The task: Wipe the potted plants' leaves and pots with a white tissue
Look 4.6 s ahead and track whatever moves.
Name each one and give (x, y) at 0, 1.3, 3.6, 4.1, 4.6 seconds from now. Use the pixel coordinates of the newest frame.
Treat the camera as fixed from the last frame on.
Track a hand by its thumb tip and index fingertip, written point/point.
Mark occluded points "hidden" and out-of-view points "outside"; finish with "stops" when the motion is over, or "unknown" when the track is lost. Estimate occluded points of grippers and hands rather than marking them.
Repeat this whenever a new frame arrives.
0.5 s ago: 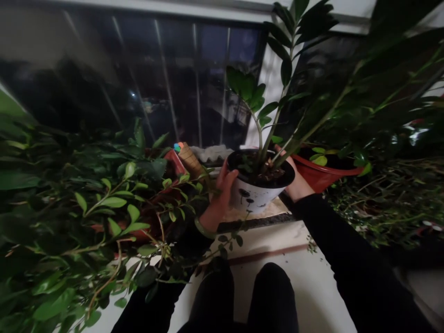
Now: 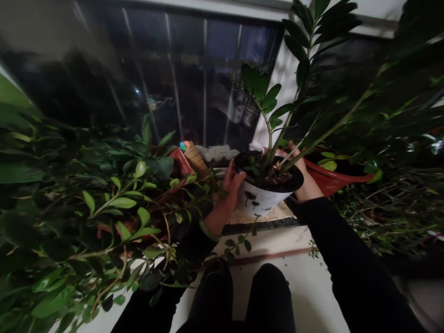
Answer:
white tissue: (285, 151) (308, 181) (248, 154) hidden hidden
right hand: (287, 137)/(265, 147) (313, 181)/(310, 166) (258, 204)/(295, 182) (263, 201)/(286, 174) (268, 201)/(276, 176)

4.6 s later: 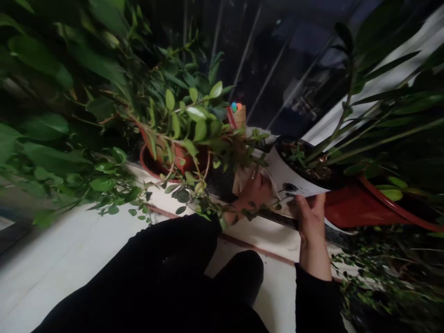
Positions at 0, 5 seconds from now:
right hand: (293, 193)/(313, 175) (294, 190)/(294, 181)

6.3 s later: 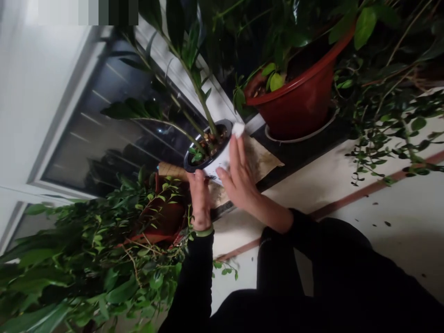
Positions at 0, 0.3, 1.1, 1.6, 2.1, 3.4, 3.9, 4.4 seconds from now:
white tissue: (238, 131) (247, 133) (249, 153) (250, 164) (251, 187) (247, 190) (254, 182) hidden
left hand: (197, 169)/(200, 155) (194, 162)/(202, 150) (191, 164)/(196, 151) (212, 179)/(193, 161) (220, 183)/(198, 165) (219, 202)/(205, 179) (248, 185)/(248, 171) unknown
right hand: (216, 167)/(229, 132) (230, 154)/(237, 135) (242, 147)/(234, 140) (251, 168)/(250, 158) (246, 178)/(246, 178) (240, 180)/(244, 182) (255, 196)/(254, 183) (295, 107)/(279, 77)

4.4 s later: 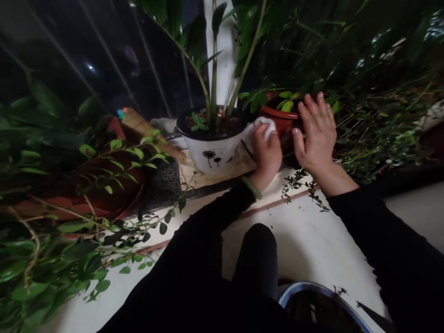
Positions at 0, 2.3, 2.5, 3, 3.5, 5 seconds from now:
white tissue: hidden (258, 141) (259, 144) (284, 166) (263, 134) (279, 145)
right hand: (293, 130)/(294, 104) (296, 133)/(288, 108) (295, 147)/(293, 126) (284, 165)/(283, 166) (294, 152)/(302, 144) (281, 146)/(277, 144)

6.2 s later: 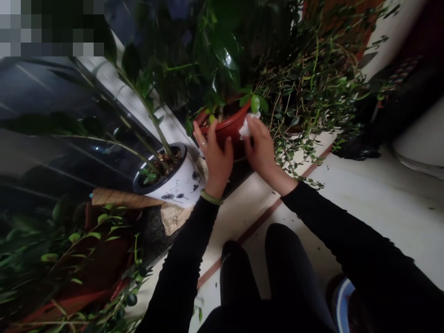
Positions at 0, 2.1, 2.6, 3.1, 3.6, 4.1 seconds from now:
white tissue: (248, 126) (243, 111) (250, 126) (246, 114) (243, 103) hidden
left hand: (229, 136)/(216, 121) (216, 138)/(190, 130) (217, 138)/(193, 130) (218, 138)/(198, 134) stops
right hand: (243, 133)/(242, 116) (239, 119)/(233, 110) (247, 122)/(243, 117) unknown

